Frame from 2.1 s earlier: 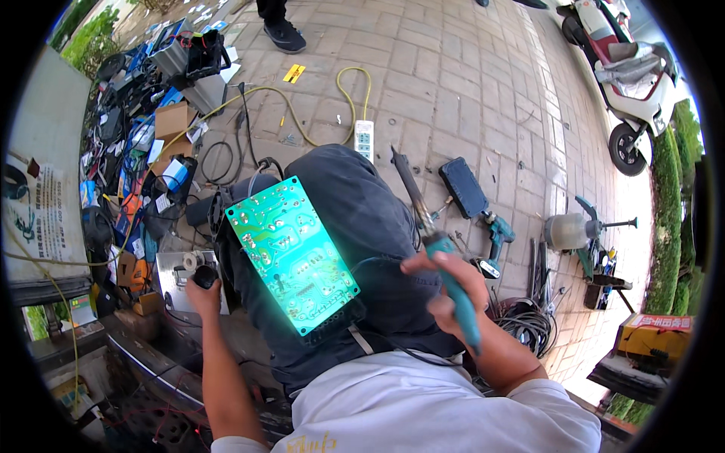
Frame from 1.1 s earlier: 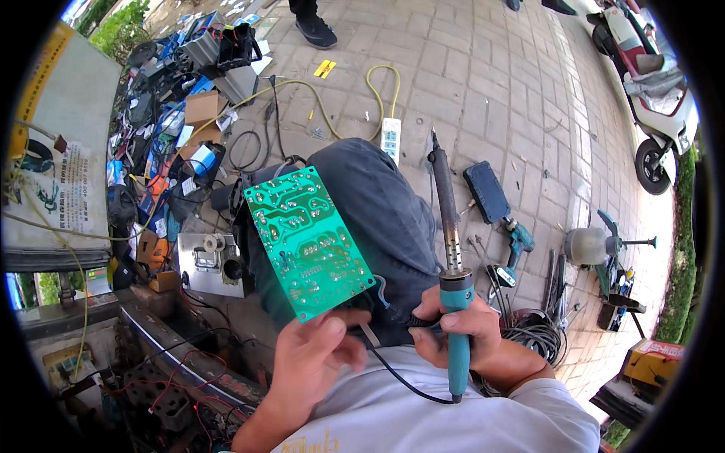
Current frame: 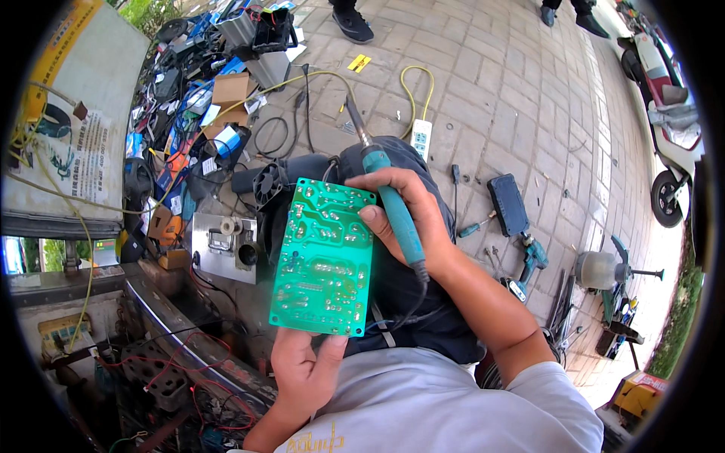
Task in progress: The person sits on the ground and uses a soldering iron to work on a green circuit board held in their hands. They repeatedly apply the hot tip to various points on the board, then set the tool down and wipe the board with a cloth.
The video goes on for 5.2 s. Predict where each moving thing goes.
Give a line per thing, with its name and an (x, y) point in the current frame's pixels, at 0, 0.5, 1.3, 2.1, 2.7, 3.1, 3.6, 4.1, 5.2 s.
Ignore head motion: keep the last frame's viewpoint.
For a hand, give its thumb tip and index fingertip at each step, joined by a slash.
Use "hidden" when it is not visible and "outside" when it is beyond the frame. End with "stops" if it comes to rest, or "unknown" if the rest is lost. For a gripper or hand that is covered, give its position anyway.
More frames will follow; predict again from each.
teal-handled soldering iron: (375, 161) (442, 150) (514, 318) (485, 333) (482, 332) (482, 330) (484, 328) (490, 318) (468, 351)
green circuit board: (325, 257) (357, 217) (367, 237) (373, 239) stops
small black cooling fan: (270, 183) (304, 164) (323, 155) stops
black cable with plug: (432, 323) (413, 303) stops
left hand: (339, 333)/(338, 316) (338, 292)/(345, 269) (352, 313)/(349, 304) (362, 315)/(361, 304) stops
right hand: (360, 214)/(365, 178) (421, 190)/(431, 162) (625, 353)/(548, 296) (504, 362)/(502, 326) (500, 357)/(496, 332) (503, 356)/(499, 326) (505, 356)/(500, 325) (520, 351)/(513, 295) (486, 388)/(481, 353)

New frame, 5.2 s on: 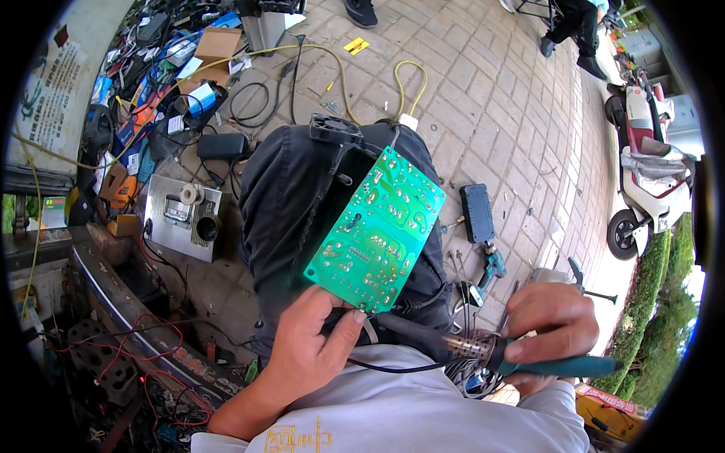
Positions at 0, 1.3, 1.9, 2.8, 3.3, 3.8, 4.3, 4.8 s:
teal-handled soldering iron: (493, 352) (496, 244) (471, 226) (471, 226) (537, 199) (532, 211) (522, 213) (533, 223)
right hand: (507, 385)/(510, 353) (541, 260)/(511, 218) (525, 235)/(478, 201) (526, 230)/(480, 196) (603, 204)/(549, 150) (588, 243)/(548, 191) (573, 260)/(544, 199) (589, 274)/(553, 205)

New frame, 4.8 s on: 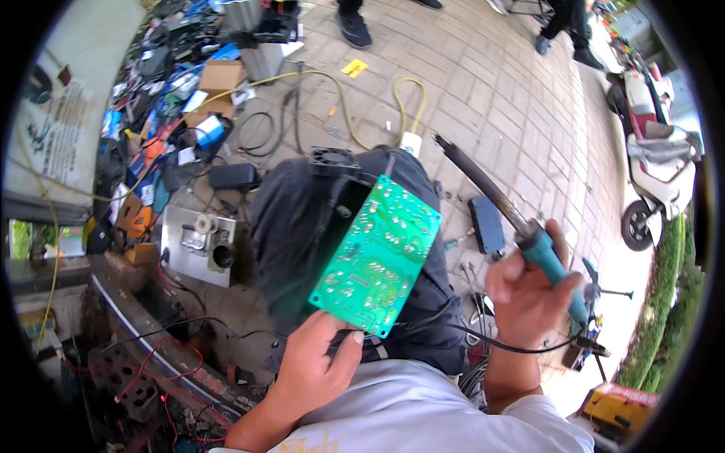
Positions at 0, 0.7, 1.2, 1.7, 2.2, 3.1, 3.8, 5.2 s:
teal-handled soldering iron: (530, 236) (169, 333) (102, 358) (98, 341) (90, 337) (89, 330) (93, 333) hidden
left hand: (359, 335)/(361, 321) (201, 386)/(209, 353) (106, 355)/(108, 346) (95, 340)/(99, 339) (85, 337)/(90, 334) (94, 328)/(97, 328) unknown
right hand: (588, 282)/(550, 216) (244, 389)/(177, 356) (317, 377)/(271, 319) (330, 368)/(290, 306) (329, 366)/(290, 304) (328, 364)/(287, 303) (325, 363)/(283, 301) (467, 276)/(480, 239)

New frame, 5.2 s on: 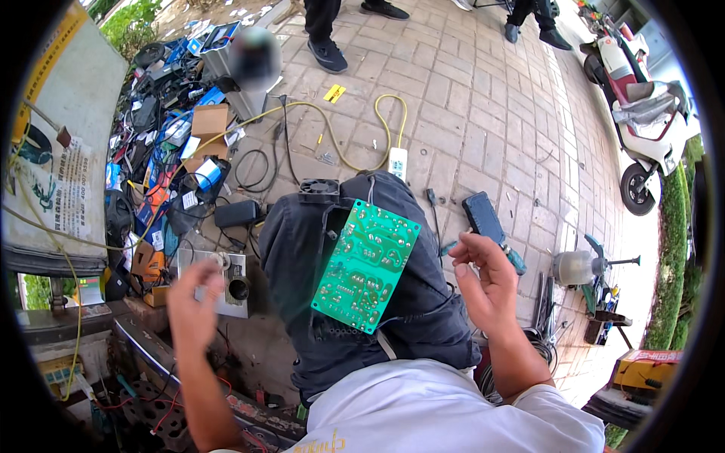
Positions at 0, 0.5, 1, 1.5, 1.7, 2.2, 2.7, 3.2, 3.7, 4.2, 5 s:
green circuit board: (366, 266) (356, 263) (362, 246) (357, 247) (357, 244) (387, 242) (408, 224) (405, 240) (373, 264) (382, 266) (375, 269)
black plastic charger casing: (338, 272) (339, 269) (341, 266) (335, 269) (336, 267) (370, 274) (379, 264) (379, 270) (350, 274) (358, 274) (357, 275)
small black cooling fan: (319, 191) (319, 191) (319, 191) (319, 191) (319, 191) (319, 191) (303, 204) (289, 215) (276, 225) (272, 283) (256, 281)
left hand: (220, 281)/(215, 266) (313, 297)/(302, 271) (362, 327)/(333, 275) (299, 284)/(286, 238) (316, 286)/(303, 237) (317, 286)/(316, 208) (323, 284)/(333, 190) (320, 294)/(329, 188) (273, 262)/(270, 201) (289, 317)/(266, 252) (284, 296)/(246, 261)
right hand: (457, 274)/(461, 239) (390, 281)/(390, 246) (392, 258)/(379, 214) (366, 314)/(379, 241) (370, 303)/(383, 232) (422, 301)/(426, 213) (446, 282)/(439, 197) (443, 294)/(437, 202) (419, 305)/(401, 237) (430, 312)/(415, 237) (427, 313)/(408, 243)

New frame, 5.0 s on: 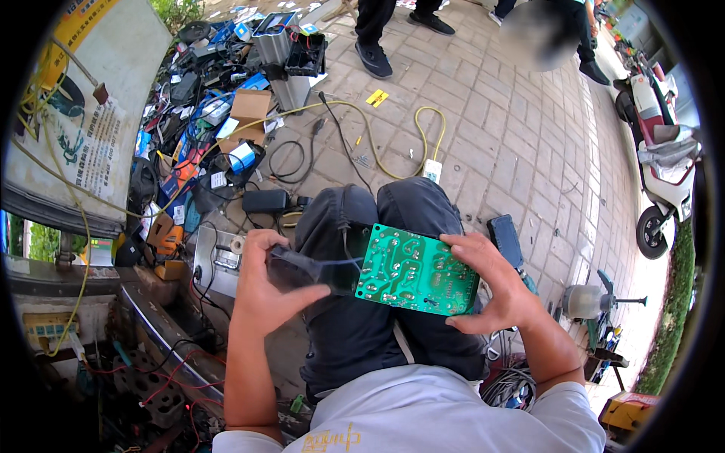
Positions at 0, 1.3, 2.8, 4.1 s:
green circuit board: (417, 271) (442, 254) (416, 280) (407, 273)
small black cooling fan: (292, 267) (336, 196) (325, 247) (338, 250)
left hand: (318, 286)/(285, 246) (319, 181)/(312, 174) (329, 279)/(335, 217) (329, 283)/(335, 230)
right hand: (454, 321)/(452, 250) (475, 319)/(484, 228) (450, 327)/(450, 262) (448, 316)/(437, 253)

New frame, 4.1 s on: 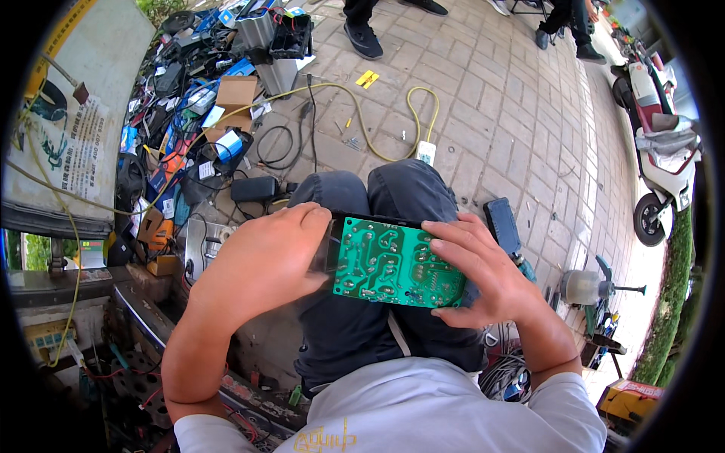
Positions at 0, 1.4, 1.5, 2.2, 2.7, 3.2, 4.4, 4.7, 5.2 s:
black plastic charger casing: (385, 260) (376, 258) (376, 259) (375, 259) (375, 258) (376, 258) (415, 260) stops
black cable with plug: hidden hidden hidden hidden hidden hidden (475, 251) (472, 260) (471, 265)
left hand: (318, 276)/(321, 219) (305, 288)/(299, 273) (305, 287)/(301, 271) (309, 285)/(305, 271) (309, 276)/(304, 272) (311, 283)/(300, 253) (392, 295)/(426, 226) (391, 295)/(428, 227) (399, 295)/(430, 230)
right hand: (445, 308)/(432, 244) (419, 300)/(413, 228) (420, 300)/(414, 228) (418, 301)/(412, 229) (417, 301)/(412, 230) (419, 301)/(414, 225) (467, 257)/(463, 245) (471, 265)/(471, 253) (461, 266)/(464, 256)

